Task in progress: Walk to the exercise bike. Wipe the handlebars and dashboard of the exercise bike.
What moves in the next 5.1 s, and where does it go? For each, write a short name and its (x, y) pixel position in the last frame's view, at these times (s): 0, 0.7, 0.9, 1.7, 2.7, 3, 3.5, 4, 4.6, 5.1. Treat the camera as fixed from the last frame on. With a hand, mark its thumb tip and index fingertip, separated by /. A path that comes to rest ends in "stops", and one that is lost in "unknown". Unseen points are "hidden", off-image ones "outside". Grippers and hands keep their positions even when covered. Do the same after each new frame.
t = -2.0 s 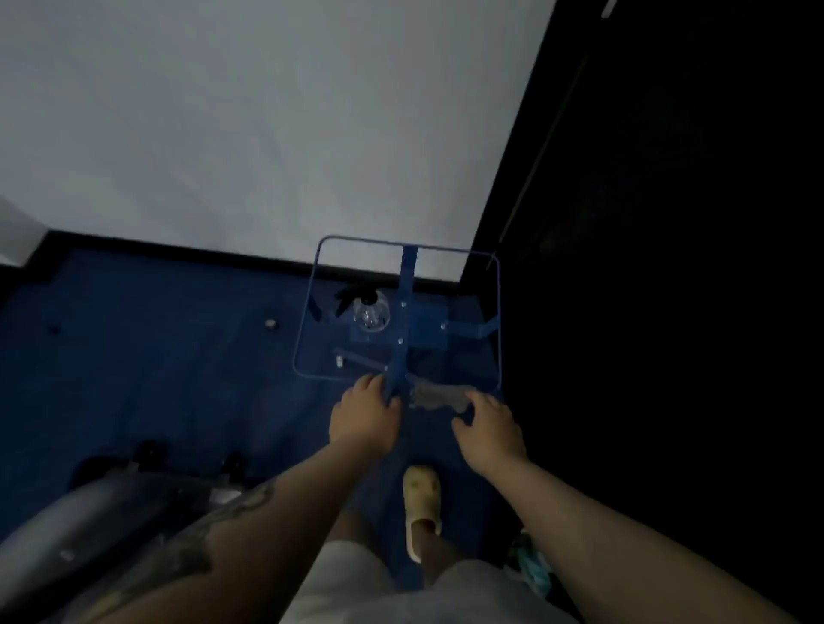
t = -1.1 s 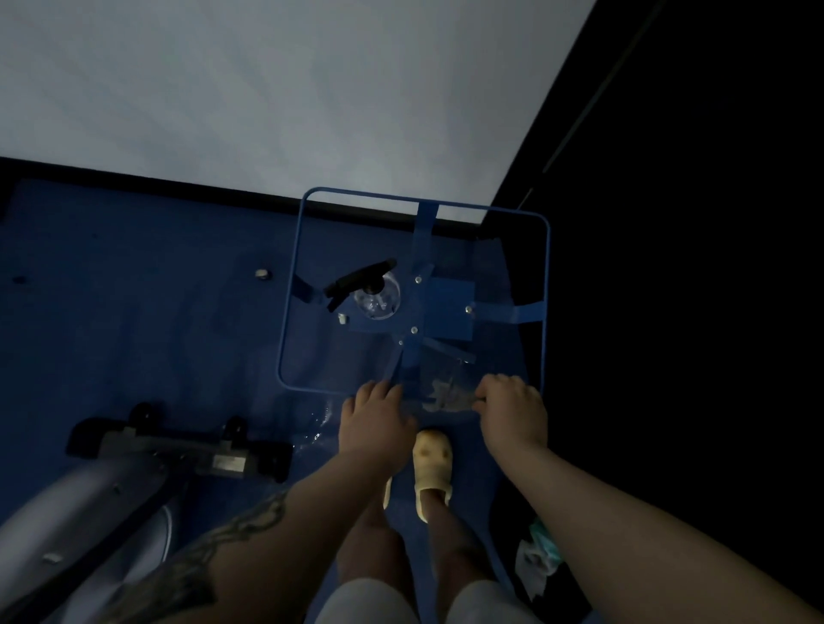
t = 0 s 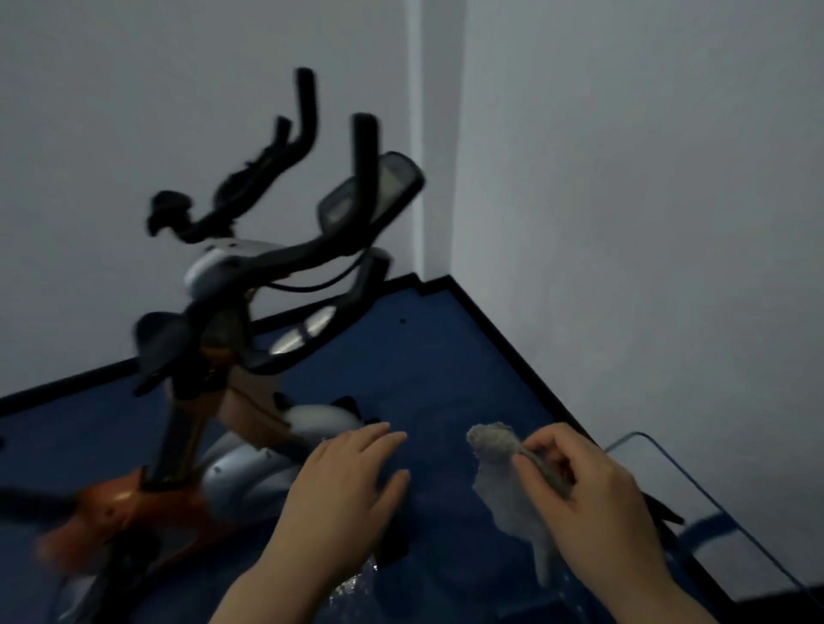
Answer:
gray cloth rag: (512, 486) outside outside outside outside outside outside outside (20, 196) (43, 173)
left hand: (409, 466)/(411, 419) outside outside outside outside outside outside outside (90, 180)/(111, 178) (117, 166)/(136, 166)
right hand: (514, 469)/(528, 471) outside outside outside outside outside outside outside (42, 195)/(33, 191) (44, 170)/(34, 176)

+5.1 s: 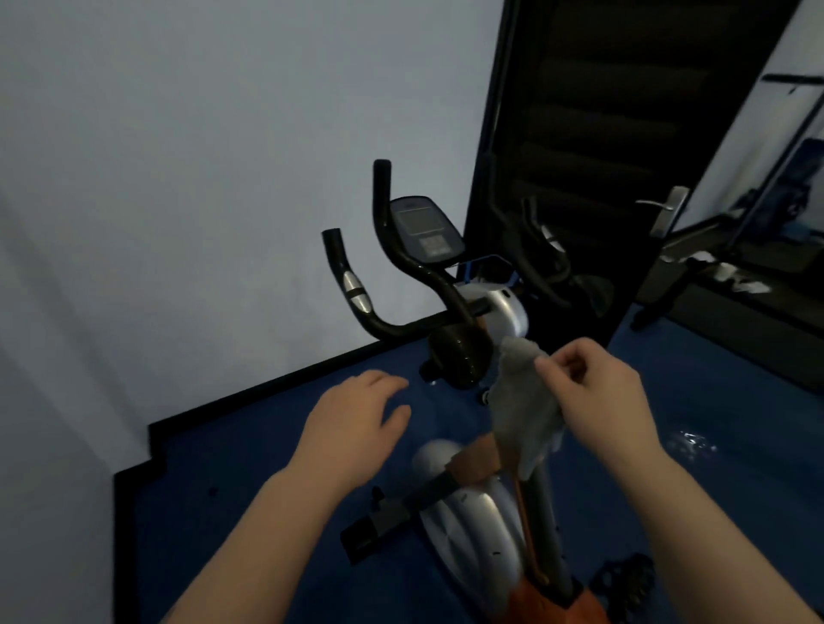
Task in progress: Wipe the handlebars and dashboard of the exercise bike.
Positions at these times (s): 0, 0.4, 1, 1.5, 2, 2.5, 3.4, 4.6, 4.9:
gray cloth rag: (523, 405) (489, 340) (468, 335) (450, 363) (464, 367) (475, 358) (481, 340) (464, 303) (477, 317)
left hand: (409, 400)/(410, 369) (441, 342)/(433, 320) (436, 342)/(436, 321) (426, 343)/(444, 340) (433, 333)/(448, 323) (430, 337)/(447, 325) (439, 314)/(441, 294) (447, 312)/(449, 300) (446, 316)/(450, 305)
right hand: (539, 359)/(551, 374) (484, 308)/(490, 313) (465, 360)/(453, 356) (439, 334)/(430, 329) (457, 335)/(446, 320) (468, 328)/(459, 310) (479, 335)/(476, 309) (458, 313)/(455, 293) (475, 330)/(467, 311)

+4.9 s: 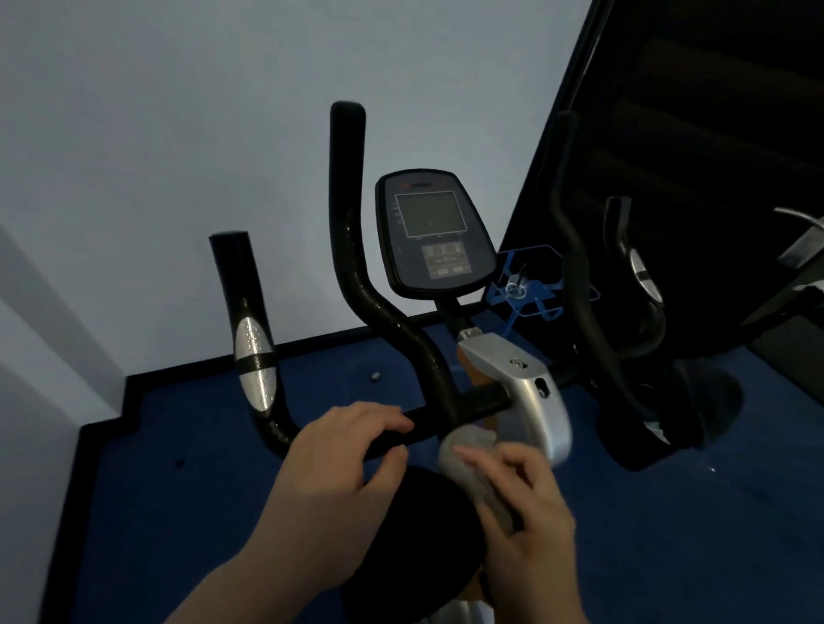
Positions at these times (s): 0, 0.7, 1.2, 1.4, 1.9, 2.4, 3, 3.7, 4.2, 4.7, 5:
gray cloth rag: (470, 463) (441, 368) (391, 320) (342, 255) (349, 239) (342, 247) (382, 180) (377, 241) (306, 158) (319, 230) (352, 250)
left hand: (407, 450)/(424, 422) (304, 324)/(312, 285) (274, 250)/(262, 214) (276, 252)/(264, 217) (271, 256)/(262, 223) (273, 256)/(262, 223) (272, 258)/(264, 224) (273, 262)/(267, 229) (270, 264)/(266, 228) stops
right hand: (460, 489)/(452, 448) (430, 386)/(425, 351) (391, 335)/(379, 304) (330, 253)/(328, 238) (344, 231)/(335, 213) (343, 256)/(324, 235) (379, 135)/(380, 109) (362, 225)/(358, 226) (344, 156)/(315, 160) (297, 255)/(307, 251) (344, 259)/(339, 211)

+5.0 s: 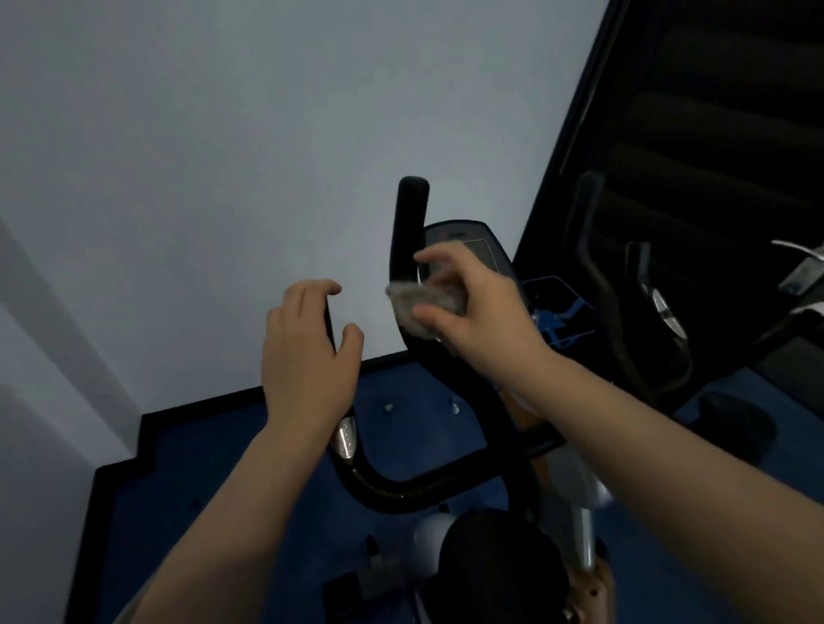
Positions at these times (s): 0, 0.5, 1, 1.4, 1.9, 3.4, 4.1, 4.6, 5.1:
gray cloth rag: (422, 306) (451, 356) (534, 489) (521, 414) (553, 428) (406, 489) (331, 375) (323, 333) (285, 316)
left hand: (348, 324)/(342, 288) (346, 324)/(339, 286) (483, 472)/(459, 408) (477, 498)/(456, 441) (456, 506)/(445, 456) (382, 533)/(327, 464) (315, 432)/(323, 383) (315, 421)/(317, 373) (315, 427)/(314, 375)
right hand: (415, 314)/(411, 272) (447, 364)/(444, 345) (531, 518)/(536, 510) (522, 419)/(508, 413) (551, 442)/(542, 426) (411, 517)/(419, 479) (316, 385)/(331, 364) (304, 331)/(309, 332) (280, 307)/(272, 301)

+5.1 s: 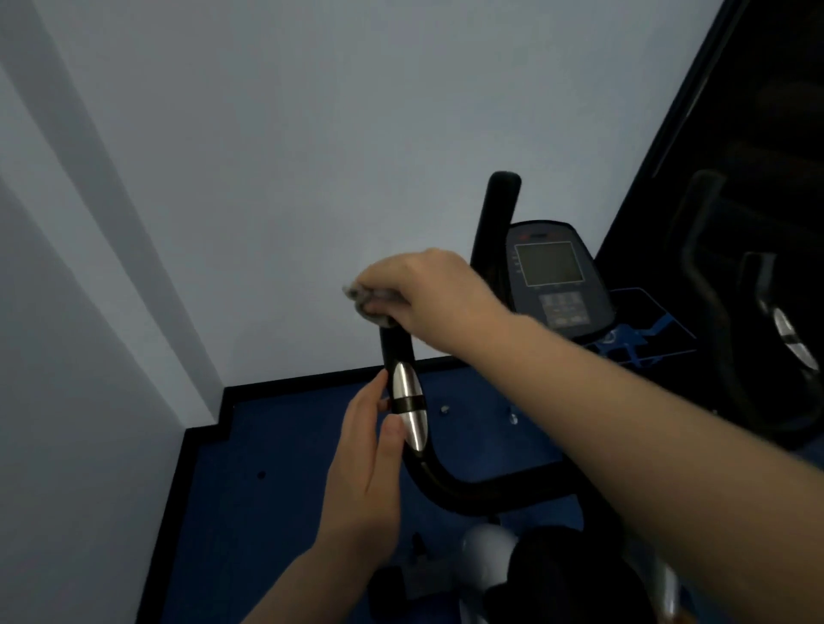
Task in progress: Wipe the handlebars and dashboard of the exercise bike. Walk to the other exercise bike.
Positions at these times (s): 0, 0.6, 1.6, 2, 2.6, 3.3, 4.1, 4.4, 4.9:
gray cloth rag: (369, 305) (407, 328) (475, 517) (509, 500) (529, 491) outside hidden hidden hidden
left hand: (393, 415)/(392, 365) (396, 422)/(397, 374) (440, 492)/(426, 426) (495, 535)/(466, 457) (477, 568)/(461, 483) outside unknown
right hand: (366, 296)/(358, 290) (399, 325)/(394, 335) (477, 519)/(433, 508) (515, 513)/(479, 484) (525, 501)/(509, 476) outside unknown

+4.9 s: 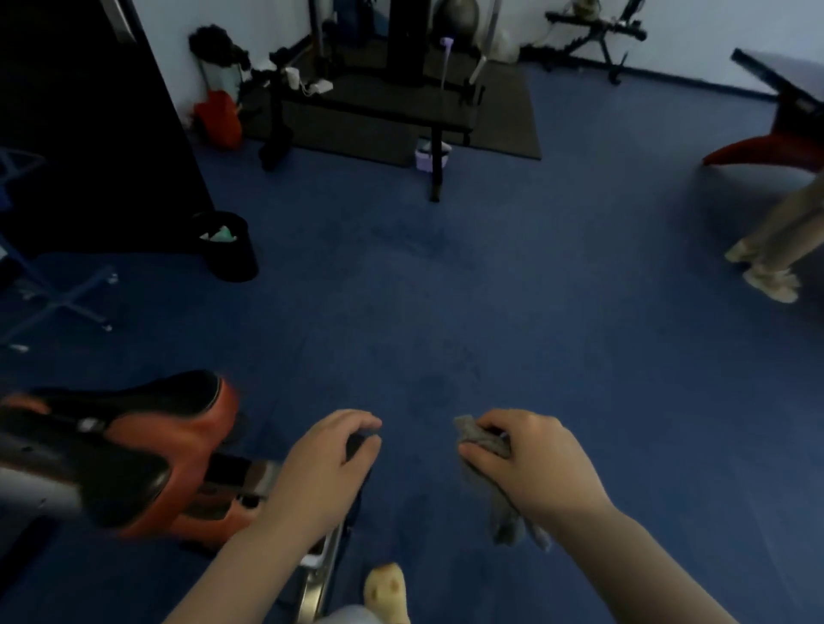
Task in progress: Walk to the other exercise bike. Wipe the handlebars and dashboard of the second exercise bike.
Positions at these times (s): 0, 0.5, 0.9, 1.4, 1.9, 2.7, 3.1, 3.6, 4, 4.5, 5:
gray cloth rag: (492, 473) (462, 275) (417, 179) (287, 131) (156, 100) outside outside outside outside outside outside
left hand: (376, 435)/(384, 421) (376, 259)/(378, 254) (330, 195)/(322, 195) (210, 163)/(200, 166) (94, 129)/(85, 136) outside outside outside outside outside outside
right hand: (463, 442)/(481, 448) (441, 260)/(451, 263) (395, 172)/(402, 174) (263, 129)/(265, 131) (132, 98)/(139, 102) outside outside outside outside outside outside

